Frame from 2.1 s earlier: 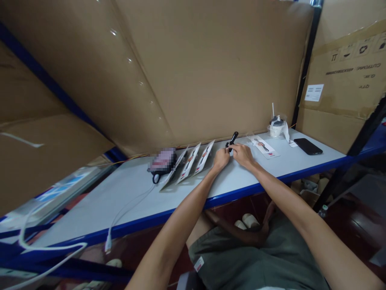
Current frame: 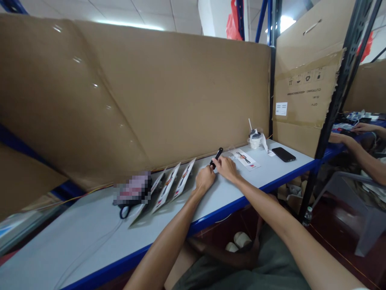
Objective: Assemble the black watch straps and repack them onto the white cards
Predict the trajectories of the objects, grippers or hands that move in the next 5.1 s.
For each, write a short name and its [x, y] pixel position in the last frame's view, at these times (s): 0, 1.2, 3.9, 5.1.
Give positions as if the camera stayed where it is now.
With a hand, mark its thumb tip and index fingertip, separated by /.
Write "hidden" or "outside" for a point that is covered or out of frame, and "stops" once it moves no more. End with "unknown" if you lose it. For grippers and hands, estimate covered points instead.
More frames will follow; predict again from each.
black watch strap: [215, 160] [215, 161] hidden [208, 158]
right hand: [214, 160]/[217, 163] [214, 164]/[212, 163] [218, 167]/[215, 168] [229, 165]/[230, 164]

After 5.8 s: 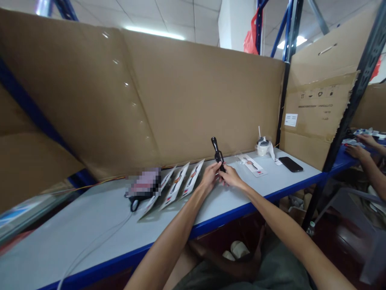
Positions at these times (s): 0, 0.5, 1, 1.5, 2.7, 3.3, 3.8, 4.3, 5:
black watch strap: [218, 156] [258, 148] [254, 158] [237, 157] [241, 164] stops
white printed card: [193, 178] [193, 178] [193, 178] [193, 178] [193, 178] [193, 178] [193, 178] [193, 178] [200, 170]
left hand: [224, 162]/[227, 165] [213, 164]/[216, 165] [214, 167]/[217, 167] [216, 169]/[220, 169] [217, 171]/[222, 169] [218, 169]/[224, 168] [181, 153]/[188, 150] [158, 166]/[162, 159] [206, 173]/[204, 173]
right hand: [216, 171]/[217, 173] [259, 155]/[262, 162] [258, 161]/[260, 165] [242, 163]/[243, 165] [243, 168]/[246, 167] [242, 173]/[247, 186] [243, 176]/[247, 186] stops

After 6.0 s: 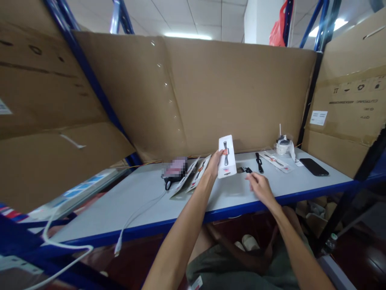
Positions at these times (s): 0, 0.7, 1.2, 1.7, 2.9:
white printed card: [226, 156] [223, 160] [224, 161] [224, 172] [297, 173]
left hand: [226, 151]/[228, 153] [218, 155]/[228, 151] [217, 154]/[223, 152] unknown
right hand: [248, 174]/[247, 181] [225, 171]/[227, 176] [232, 169]/[233, 162] [234, 185]/[227, 189] [323, 193]/[314, 190]

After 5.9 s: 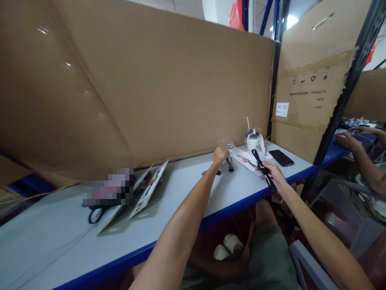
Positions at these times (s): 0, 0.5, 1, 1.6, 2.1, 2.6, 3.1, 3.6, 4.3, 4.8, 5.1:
black watch strap: [230, 164] [230, 164] [233, 164] [225, 170] stops
black watch strap: [264, 169] [264, 169] [265, 170] [264, 170] [210, 160] [196, 157] [202, 159] [202, 161] [202, 162] [198, 160] [197, 160]
right hand: [261, 163]/[258, 164] [262, 163]/[258, 164] [262, 163]/[258, 164] [263, 163]/[260, 164] [210, 154]/[210, 156] [199, 153]/[199, 158] [199, 166]/[199, 165] [200, 168]/[199, 166] [200, 167]/[199, 164] [201, 169]/[196, 165] [201, 169]/[193, 164]

